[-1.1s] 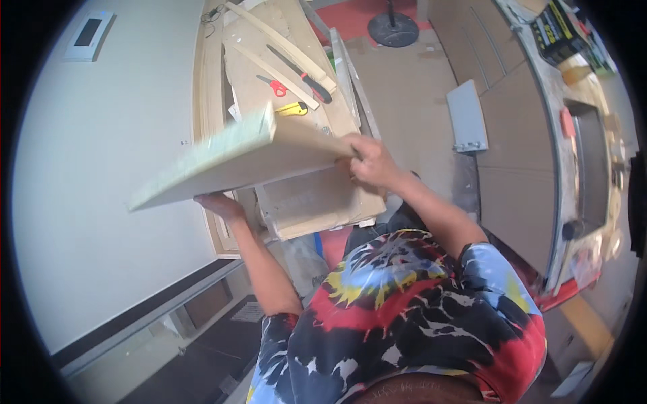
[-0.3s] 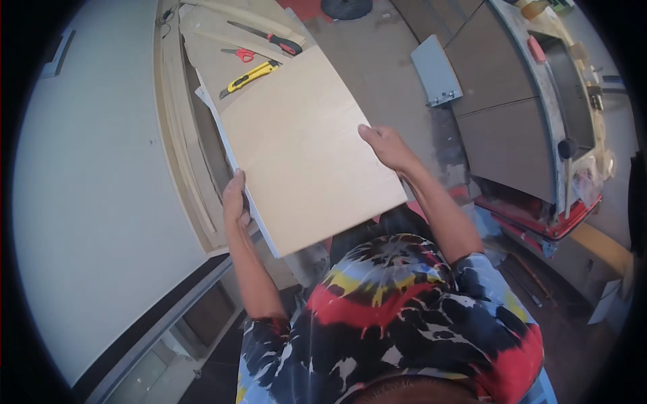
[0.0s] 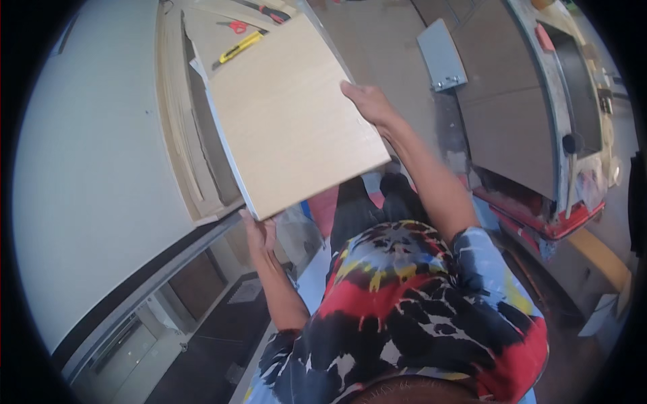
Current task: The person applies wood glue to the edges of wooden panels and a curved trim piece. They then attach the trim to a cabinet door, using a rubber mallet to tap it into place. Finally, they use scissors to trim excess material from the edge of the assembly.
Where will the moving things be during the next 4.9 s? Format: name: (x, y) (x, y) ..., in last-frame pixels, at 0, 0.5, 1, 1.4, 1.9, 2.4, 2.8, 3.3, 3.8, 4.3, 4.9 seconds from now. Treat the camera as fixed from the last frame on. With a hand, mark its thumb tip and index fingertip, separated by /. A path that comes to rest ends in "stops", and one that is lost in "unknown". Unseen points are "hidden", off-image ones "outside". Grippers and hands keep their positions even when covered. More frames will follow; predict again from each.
light wood cabinet door panel: (293, 119) (280, 106) (285, 121) (286, 114) (286, 108) (295, 117) (305, 121) (294, 109) (268, 102) (273, 106) (279, 111)
yellow utility knife: (240, 47) (240, 47) (240, 47) (240, 47) (240, 47) (240, 47) (181, 54) (338, 87) (294, 66) (228, 44) (228, 44)
left hand: (239, 208)/(255, 190) (252, 179)/(258, 171) (252, 192)/(259, 175) (255, 195)/(260, 177) (265, 183)/(288, 189) (280, 193)/(291, 194) (296, 212)/(298, 213) (267, 205)/(280, 210) (340, 171)/(346, 157) (373, 179)/(384, 170) (364, 187)/(374, 180)
right hand: (339, 84)/(333, 99) (329, 94)/(339, 95) (337, 173)/(339, 151) (338, 170)/(338, 154) (341, 178)/(351, 192) (257, 42)/(261, 39) (235, 47)/(235, 44) (347, 81)/(345, 82) (310, 83)/(314, 60) (244, 27)/(241, 23) (288, 17)/outside

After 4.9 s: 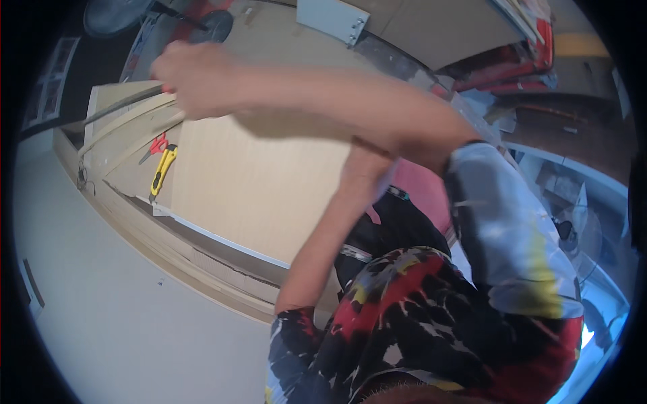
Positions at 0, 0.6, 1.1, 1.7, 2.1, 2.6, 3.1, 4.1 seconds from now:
light wood cabinet door panel: (265, 182) (277, 188) (273, 187) (275, 184) stops
metal file with red and black handle: (152, 93) (387, 174) (396, 177) (355, 162) (369, 162) (369, 174) (366, 159) (366, 161)
left hand: (399, 168)/(399, 155) (320, 124)/(303, 108) (286, 108)/(253, 94) (275, 114)/(245, 98) stops
right hand: (186, 96)/(171, 79) (380, 189)/(386, 173) (397, 187)/(392, 166) (368, 188)/(364, 165) (379, 185)/(376, 159) (379, 189)/(374, 163) (380, 183)/(375, 158) (382, 188)/(377, 163)

